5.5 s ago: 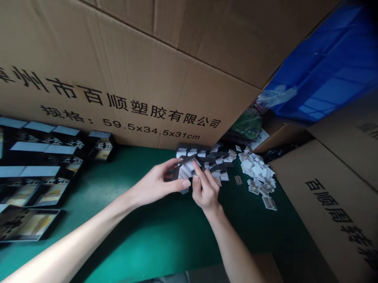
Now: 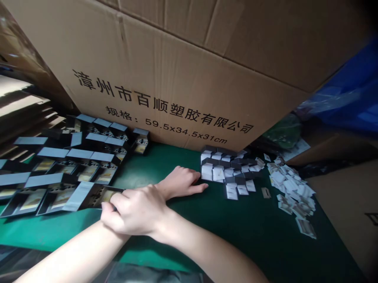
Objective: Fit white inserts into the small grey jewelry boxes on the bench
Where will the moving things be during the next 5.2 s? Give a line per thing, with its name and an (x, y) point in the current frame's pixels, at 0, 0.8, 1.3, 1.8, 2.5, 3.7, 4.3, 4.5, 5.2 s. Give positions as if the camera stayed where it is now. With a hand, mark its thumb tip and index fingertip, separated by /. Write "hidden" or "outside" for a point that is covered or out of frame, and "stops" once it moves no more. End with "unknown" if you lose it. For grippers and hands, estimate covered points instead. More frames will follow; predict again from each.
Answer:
grey hinged jewelry box: (94, 197) (91, 227) (152, 184) (200, 151) (188, 147) (192, 157) (187, 151) (190, 152) (192, 153)
white insert card: hidden hidden hidden hidden hidden hidden (275, 153) (226, 155) (204, 167)
left hand: (207, 185)/(192, 186) (206, 185)/(192, 186) (205, 184)/(191, 186) (191, 156)/(184, 167) (190, 148)/(189, 137) (192, 155)/(193, 147) (193, 147)/(192, 144) (192, 147)/(193, 146) (188, 144)/(194, 145)
right hand: (103, 207)/(114, 208) (109, 224)/(103, 224) unknown

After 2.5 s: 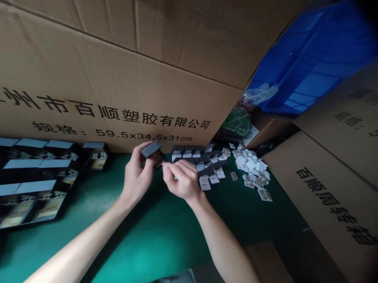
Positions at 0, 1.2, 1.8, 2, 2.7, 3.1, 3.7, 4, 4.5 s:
grey hinged jewelry box: (154, 155) (162, 163) (155, 159) (158, 159) (161, 160) (161, 160) (164, 165) (166, 163) (166, 162)
white insert card: hidden hidden (231, 144) (190, 154) (172, 171) (169, 168) (163, 168) (164, 164) (164, 163)
left hand: (154, 155)/(152, 144) (159, 162)/(160, 154) (158, 153)/(158, 151) (157, 154)/(160, 152) (153, 151)/(161, 151) (153, 151)/(161, 151) (158, 157)/(167, 150) (163, 170)/(166, 148) (165, 168)/(164, 146)
right hand: (169, 166)/(164, 171) (237, 162)/(239, 158) (234, 147)/(234, 148) (193, 157)/(195, 157) (173, 173)/(174, 170) (177, 169)/(173, 168) (170, 179)/(163, 165) (166, 179)/(161, 163) (169, 178)/(162, 168)

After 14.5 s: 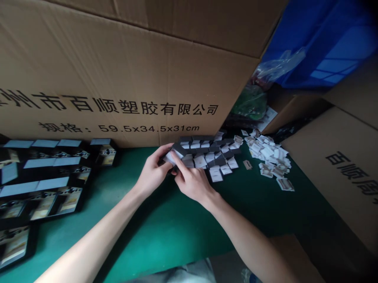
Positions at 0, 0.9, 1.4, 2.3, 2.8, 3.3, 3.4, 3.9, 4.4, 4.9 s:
grey hinged jewelry box: (174, 159) (172, 155) (171, 158) (162, 157) (159, 156) (163, 161) (163, 162) (167, 163) stops
white insert card: (172, 158) (172, 154) (170, 157) (163, 158) (162, 158) (165, 161) (166, 162) (169, 161) stops
left hand: (175, 163)/(176, 146) (171, 159)/(173, 143) (167, 156)/(173, 145) (167, 152)/(163, 148) (166, 151)/(164, 145) (170, 157)/(168, 153) (171, 157)/(169, 152) (173, 157)/(174, 153) stops
right hand: (180, 173)/(173, 153) (178, 174)/(168, 155) (178, 173)/(172, 154) (176, 175)/(166, 166) (176, 176)/(165, 167) (175, 177)/(165, 165) (173, 177)/(166, 166) (166, 179)/(167, 170) (163, 184)/(164, 174) (163, 182)/(165, 172)

